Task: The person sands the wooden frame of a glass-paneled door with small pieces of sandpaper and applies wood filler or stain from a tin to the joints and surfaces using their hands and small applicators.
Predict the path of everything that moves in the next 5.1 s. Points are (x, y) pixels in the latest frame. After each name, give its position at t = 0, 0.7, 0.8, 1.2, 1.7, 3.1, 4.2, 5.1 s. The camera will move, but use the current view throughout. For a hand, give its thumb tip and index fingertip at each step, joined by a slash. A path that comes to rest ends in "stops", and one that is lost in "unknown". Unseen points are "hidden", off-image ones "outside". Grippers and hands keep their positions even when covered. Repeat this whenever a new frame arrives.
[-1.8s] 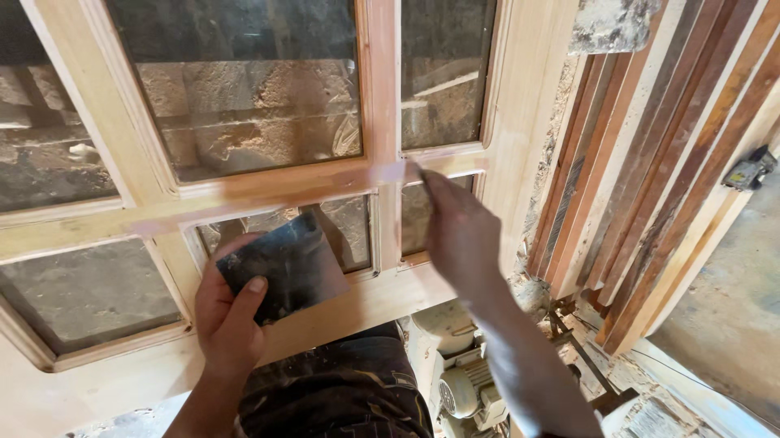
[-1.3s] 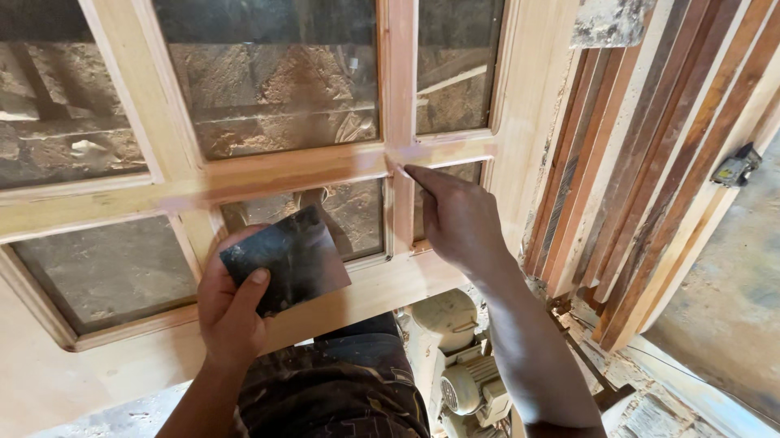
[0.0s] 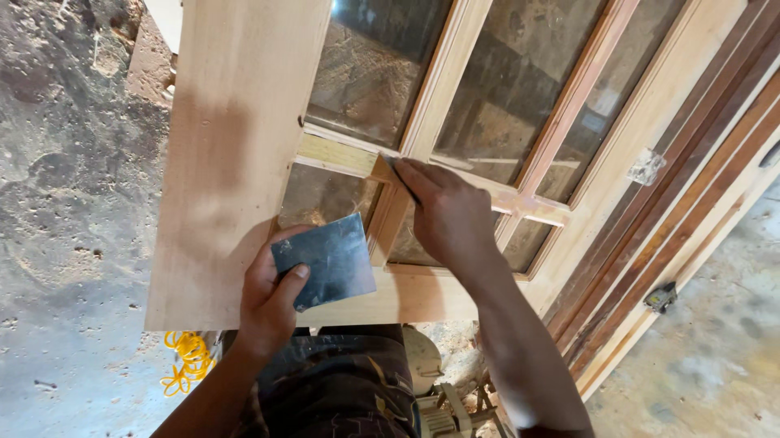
larger blue-grey metal scraper plate: (324, 262) (313, 250) (305, 245) (265, 232) (246, 227) (258, 224) (218, 214) (190, 213)
smaller dark metal scraper plate: (403, 179) (395, 187) (391, 178) (377, 170) (378, 190) (385, 195) (351, 194) (324, 177)
left hand: (302, 271)/(309, 233) (291, 263)/(290, 221) (282, 260)/(283, 218) (240, 241)/(246, 196) (219, 235)/(232, 190) (230, 232)/(245, 189) (185, 224)/(196, 174) (154, 223)/(169, 170)
right hand: (422, 192)/(396, 163) (415, 199)/(384, 169) (403, 187)/(378, 162) (393, 180)/(365, 149) (379, 200)/(363, 170) (383, 215)/(373, 172) (343, 205)/(336, 172) (322, 201)/(308, 153)

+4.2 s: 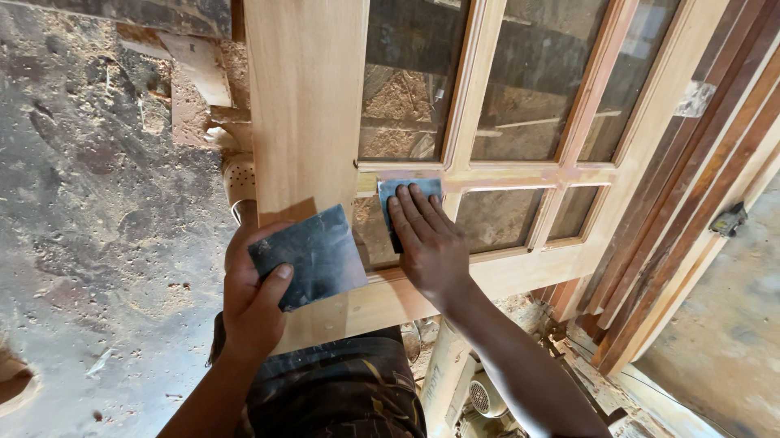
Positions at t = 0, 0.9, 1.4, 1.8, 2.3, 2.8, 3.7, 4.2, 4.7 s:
larger blue-grey metal scraper plate: (310, 257) (289, 262) (281, 263) (271, 266) (321, 242) (344, 252) (300, 224) (297, 231) (300, 231)
smaller dark metal scraper plate: (411, 213) (386, 205) (424, 211) (367, 194) (402, 268) (388, 278) (416, 201) (420, 204) (418, 210)
left hand: (287, 272)/(285, 229) (266, 277)/(265, 231) (258, 277)/(258, 231) (247, 281)/(245, 232) (299, 253)/(300, 220) (330, 256)/(336, 219) (281, 239)/(274, 198) (279, 248)/(267, 206) (279, 244)/(272, 206)
right hand: (406, 223)/(394, 197) (388, 225)/(369, 188) (430, 214)/(422, 195) (371, 218)/(374, 171) (393, 280)/(397, 243) (422, 291)/(388, 274) (420, 206)/(406, 185) (427, 212)/(410, 183) (426, 230)/(408, 193)

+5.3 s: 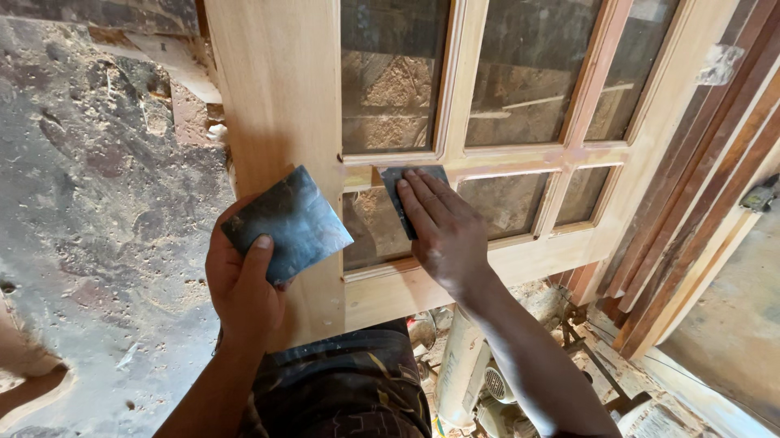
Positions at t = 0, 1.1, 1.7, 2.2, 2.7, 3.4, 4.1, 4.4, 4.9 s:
larger blue-grey metal scraper plate: (288, 225) (281, 225) (279, 228) (289, 223) (279, 230) (256, 238) (251, 232) (250, 233) (256, 236)
smaller dark metal scraper plate: (416, 200) (450, 187) (415, 195) (414, 197) (471, 193) (371, 199) (376, 205) (411, 198) (352, 226)
left hand: (265, 238)/(256, 201) (258, 240)/(249, 202) (258, 242)/(245, 202) (267, 238)/(260, 201) (258, 246)/(245, 207) (235, 256)/(221, 211) (228, 251)/(216, 206) (226, 252)/(214, 208) (236, 250)/(221, 212)
right hand: (425, 213)/(402, 181) (455, 194)/(446, 169) (418, 206)/(398, 176) (413, 209)/(395, 181) (470, 198)/(460, 168) (381, 218)/(361, 180) (373, 215)/(351, 185) (415, 204)/(409, 179) (360, 240)/(349, 203)

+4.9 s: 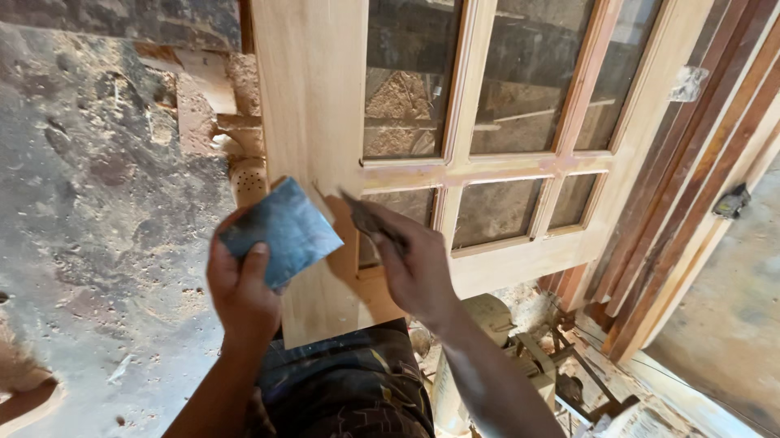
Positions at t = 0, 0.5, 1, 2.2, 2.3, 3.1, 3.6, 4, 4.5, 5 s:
larger blue-grey metal scraper plate: (282, 232) (363, 235) (395, 279) (396, 219) (391, 218) (425, 260) (450, 257) (456, 258) (456, 267) (454, 270)
smaller dark metal scraper plate: (372, 223) (404, 290) (421, 336) (476, 205) (476, 193) (490, 191) (484, 176) (484, 178) (484, 194) (489, 194)
left hand: (264, 246)/(250, 210) (342, 245)/(345, 206) (381, 276)/(392, 246) (383, 223)/(382, 194) (379, 230)/(371, 205) (421, 275)/(403, 255) (449, 272)/(426, 258) (454, 273)/(432, 258) (454, 283)/(431, 267) (453, 285)/(430, 269)
right hand: (379, 235)/(369, 202) (405, 289)/(396, 260) (437, 348)/(417, 321) (478, 202)/(475, 196) (477, 202)/(475, 185) (505, 199)/(476, 201) (495, 187)/(473, 187) (494, 188)/(472, 189) (494, 202)/(470, 202) (500, 200)/(475, 202)

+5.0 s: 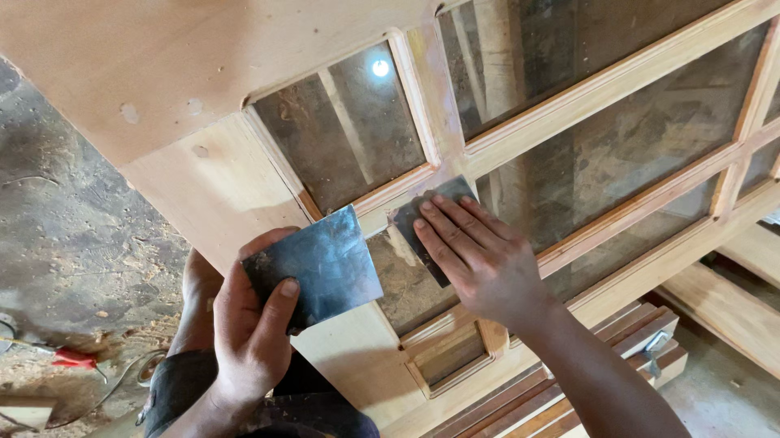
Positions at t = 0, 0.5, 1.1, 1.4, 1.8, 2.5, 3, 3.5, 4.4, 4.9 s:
larger blue-grey metal scraper plate: (313, 268) (305, 273) (298, 282) (299, 280) (298, 280) (293, 287) (297, 286) (296, 286) (297, 288) (291, 290)
smaller dark metal scraper plate: (442, 229) (427, 225) (436, 231) (432, 221) (440, 239) (420, 248) (424, 228) (444, 211) (408, 238) (442, 233)
left hand: (289, 284)/(288, 236) (281, 291)/(279, 244) (271, 299)/(269, 251) (273, 297)/(271, 250) (273, 295)/(271, 249) (269, 303)/(269, 256) (275, 300)/(273, 255) (273, 302)/(273, 256) stops
right hand: (443, 247)/(421, 221) (421, 244)/(404, 220) (431, 247)/(413, 222) (427, 237)/(411, 213) (441, 247)/(427, 227) (419, 262)/(399, 237) (413, 245)/(399, 221) (466, 224)/(452, 185) (398, 254)/(379, 232) (455, 263)/(443, 213)

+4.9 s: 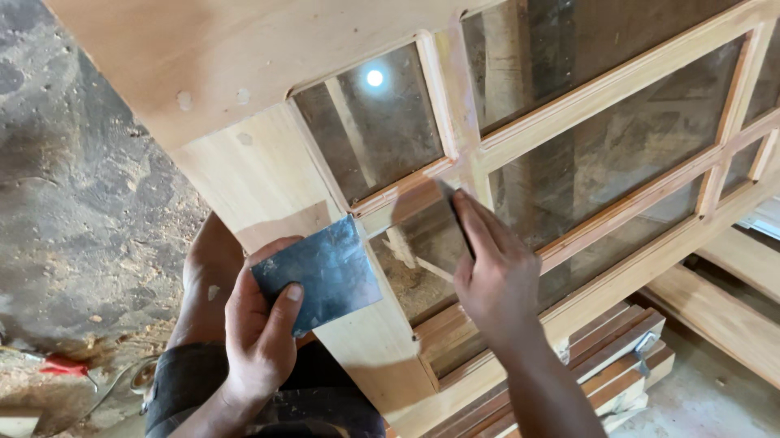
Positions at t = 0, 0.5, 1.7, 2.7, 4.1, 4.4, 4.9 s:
larger blue-grey metal scraper plate: (317, 275) (295, 278) (291, 282) (280, 280) (271, 286) (277, 284) (267, 287)
smaller dark metal scraper plate: (459, 219) (388, 237) (434, 213) (403, 242) (396, 246) (392, 248) (429, 222)
left hand: (295, 288)/(295, 247) (269, 293)/(267, 248) (267, 298)/(265, 252) (258, 296)/(254, 254) (248, 304)/(244, 261) (254, 301)/(248, 259) (242, 306)/(233, 261)
right hand: (471, 248)/(460, 200) (404, 246)/(390, 210) (450, 223)/(434, 187) (398, 260)/(378, 235) (397, 261)/(373, 236) (387, 262)/(364, 232) (440, 245)/(428, 197)

